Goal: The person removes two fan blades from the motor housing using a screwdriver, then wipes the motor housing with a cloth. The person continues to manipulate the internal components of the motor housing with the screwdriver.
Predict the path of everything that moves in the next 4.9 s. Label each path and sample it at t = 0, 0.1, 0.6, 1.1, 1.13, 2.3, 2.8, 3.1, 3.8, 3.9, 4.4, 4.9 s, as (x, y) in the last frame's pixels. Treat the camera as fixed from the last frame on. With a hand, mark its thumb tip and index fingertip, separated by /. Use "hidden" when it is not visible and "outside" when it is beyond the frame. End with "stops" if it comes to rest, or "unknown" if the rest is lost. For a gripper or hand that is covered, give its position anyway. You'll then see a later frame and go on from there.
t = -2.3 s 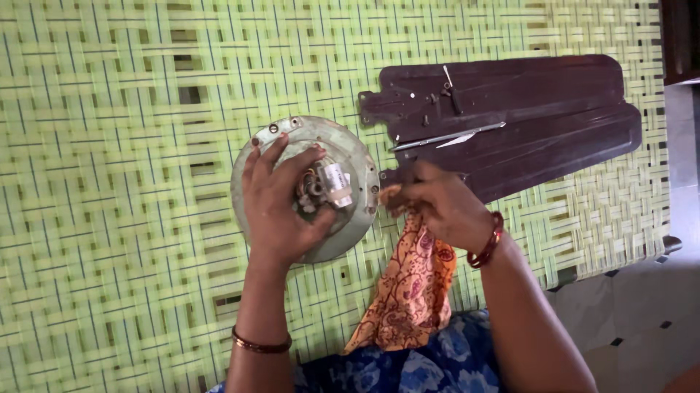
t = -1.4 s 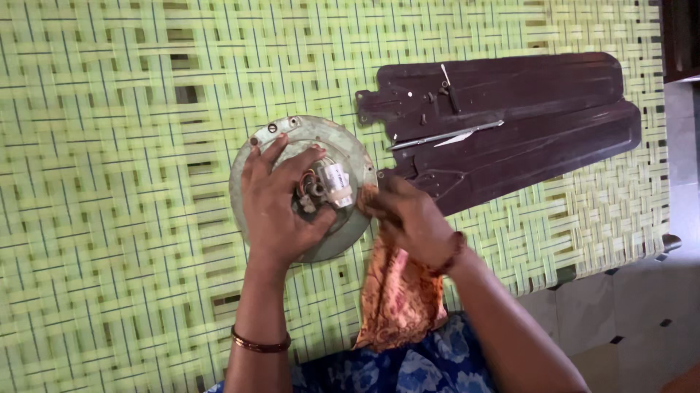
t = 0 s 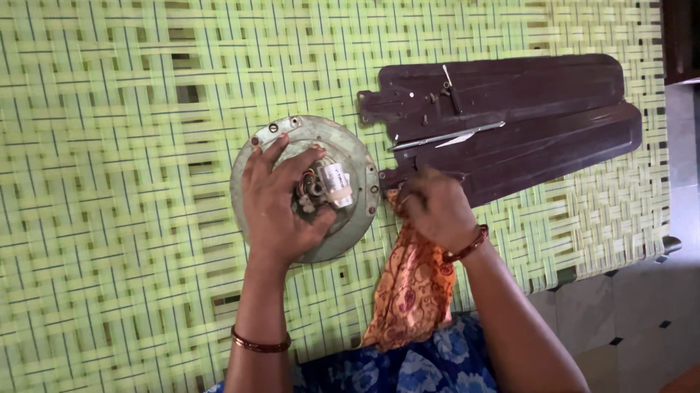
orange patterned cloth: (411, 286) (410, 285) (410, 286) (408, 288) (408, 288) (402, 269) (391, 279) (378, 297) (398, 260) (389, 268) (381, 281) (368, 288)
left hand: (329, 206)/(320, 154) (328, 206)/(321, 153) (330, 206)/(323, 153) (334, 207)/(326, 153) (334, 207)/(326, 153) (322, 215)/(336, 169) (334, 217)/(328, 162) (338, 208)/(316, 160) (321, 209)/(308, 170) (322, 207)/(308, 174) stops
right hand: (414, 196)/(404, 198) (396, 204)/(402, 192) (389, 197)/(379, 187) (373, 203)/(378, 185) (373, 202)/(378, 186) (394, 155)/(395, 143) (370, 186)/(360, 166) (370, 237)/(363, 222) (387, 145)/(387, 132) (357, 156)/(355, 151) (336, 187)/(334, 180) (332, 228)/(338, 190)

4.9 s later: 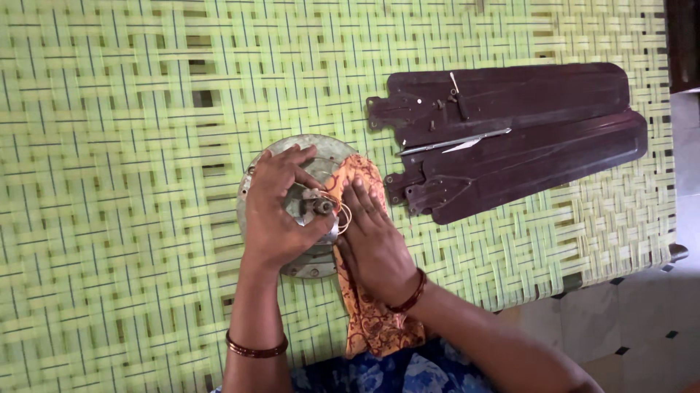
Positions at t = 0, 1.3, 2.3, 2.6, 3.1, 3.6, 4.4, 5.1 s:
orange patterned cloth: (370, 293) (398, 285) (389, 298) (386, 304) (365, 308) (389, 293) (372, 296) (372, 287)
left hand: (327, 213)/(315, 184) (325, 212)/(311, 187) (298, 187)/(282, 151) (305, 189)/(279, 150) (319, 195)/(285, 150) (315, 206)/(298, 153) (325, 206)/(308, 160) (346, 205)/(318, 176)
right hand: (335, 232)/(342, 195) (362, 181)/(349, 162) (356, 220)/(353, 198) (371, 232)/(360, 213) (328, 272)/(324, 256) (370, 164)/(363, 164) (365, 220)/(355, 217) (335, 156)/(332, 148)

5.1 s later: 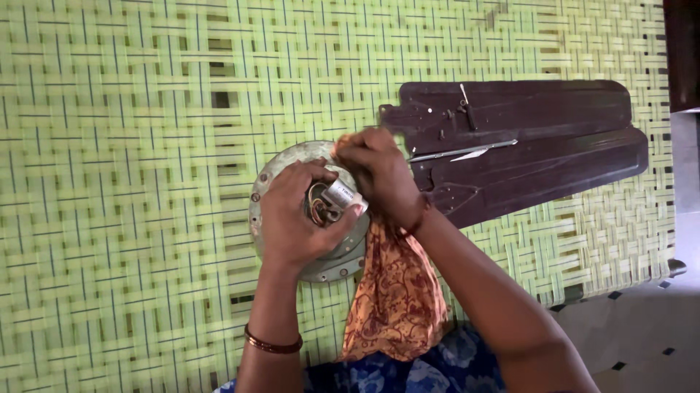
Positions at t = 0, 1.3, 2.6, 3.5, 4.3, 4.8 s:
orange patterned cloth: (394, 284) (442, 303) stops
small black-handled screwdriver: (468, 109) (472, 104) (398, 218) (411, 239) (397, 220) (405, 213)
left hand: (357, 209)/(330, 180) (351, 241)/(345, 177) (350, 240)/(343, 185) stops
right hand: (344, 161)/(342, 154) (471, 116)/(477, 119) (398, 218)/(388, 218) (420, 225)/(403, 233) (393, 222)/(394, 220) (409, 222)/(396, 223)

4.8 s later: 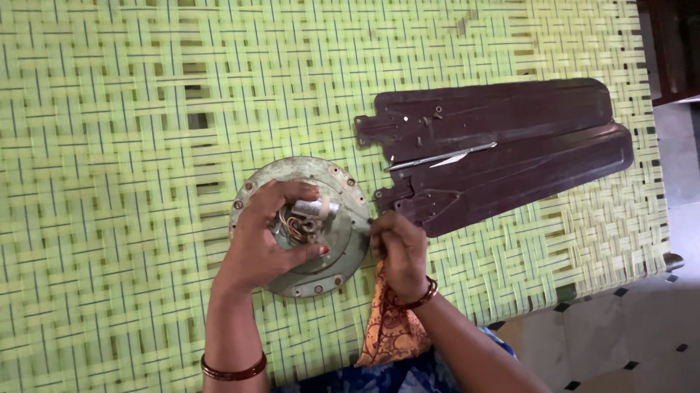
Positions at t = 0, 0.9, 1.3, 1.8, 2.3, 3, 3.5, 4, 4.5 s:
orange patterned cloth: (392, 325) (413, 328) (390, 328) (266, 318) (296, 334) (296, 334) (294, 325) (313, 335) (313, 335)
left hand: (324, 249)/(312, 198) (406, 331)/(388, 317) (374, 324)/(362, 317) (203, 249)/(165, 216) (318, 232)/(297, 181) (297, 260)/(276, 190) (226, 222)/(214, 234) (297, 215)/(263, 169) (334, 228)/(296, 172)
right hand: (387, 230)/(374, 232) (370, 231)/(359, 233) (386, 222)/(372, 222) (376, 232)/(367, 218) (359, 230)/(351, 224) (364, 224)/(353, 226) (365, 222)/(354, 224) stops

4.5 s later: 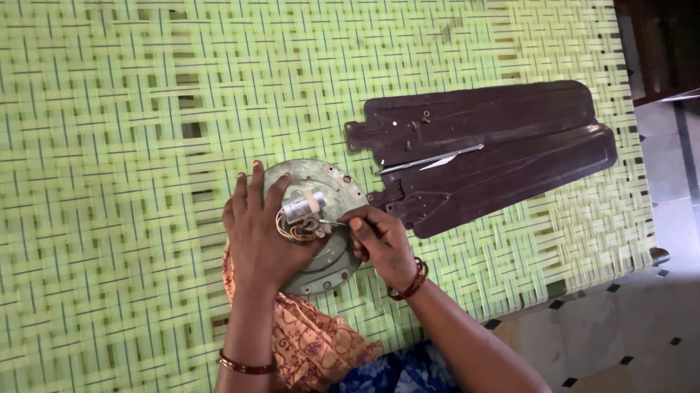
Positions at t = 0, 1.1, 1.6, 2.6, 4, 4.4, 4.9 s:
small black-handled screwdriver: (348, 224) (358, 227) (353, 221) (350, 215) (353, 207) (357, 214) (359, 216)
left hand: (325, 231)/(287, 177) (317, 240)/(298, 178) (317, 239)/(296, 178) (322, 238)/(297, 179) (303, 240)/(293, 189) (306, 239)/(303, 188) (318, 253)/(305, 186)
right hand: (356, 220)/(344, 224) (352, 231)/(347, 227) (372, 215)/(358, 216) (348, 204)/(360, 225) (361, 211)/(358, 201) (359, 216)/(356, 213) (366, 212)/(363, 210)

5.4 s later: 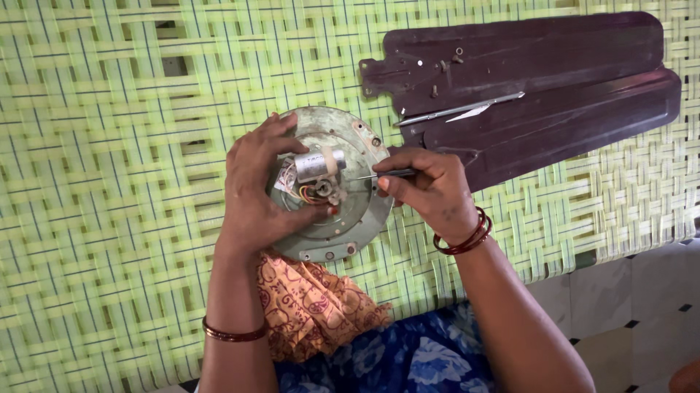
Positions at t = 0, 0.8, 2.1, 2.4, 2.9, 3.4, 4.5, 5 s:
small black-handled screwdriver: (380, 175) (375, 172) (370, 179) (369, 175) (367, 176) (372, 174) (367, 187) (368, 183)
left hand: (326, 208)/(301, 152) (325, 206)/(308, 150) (335, 214)/(312, 148) (335, 212)/(313, 147) (338, 211)/(314, 148) (339, 207)/(315, 147) (344, 210)/(315, 125) (345, 210)/(317, 125)
right hand: (382, 183)/(378, 170) (377, 180)/(373, 168) (376, 180)/(370, 171) (375, 176)/(369, 170) (369, 170)/(356, 176) (376, 170)/(375, 178) (366, 181)/(363, 198) (367, 184)/(369, 188)

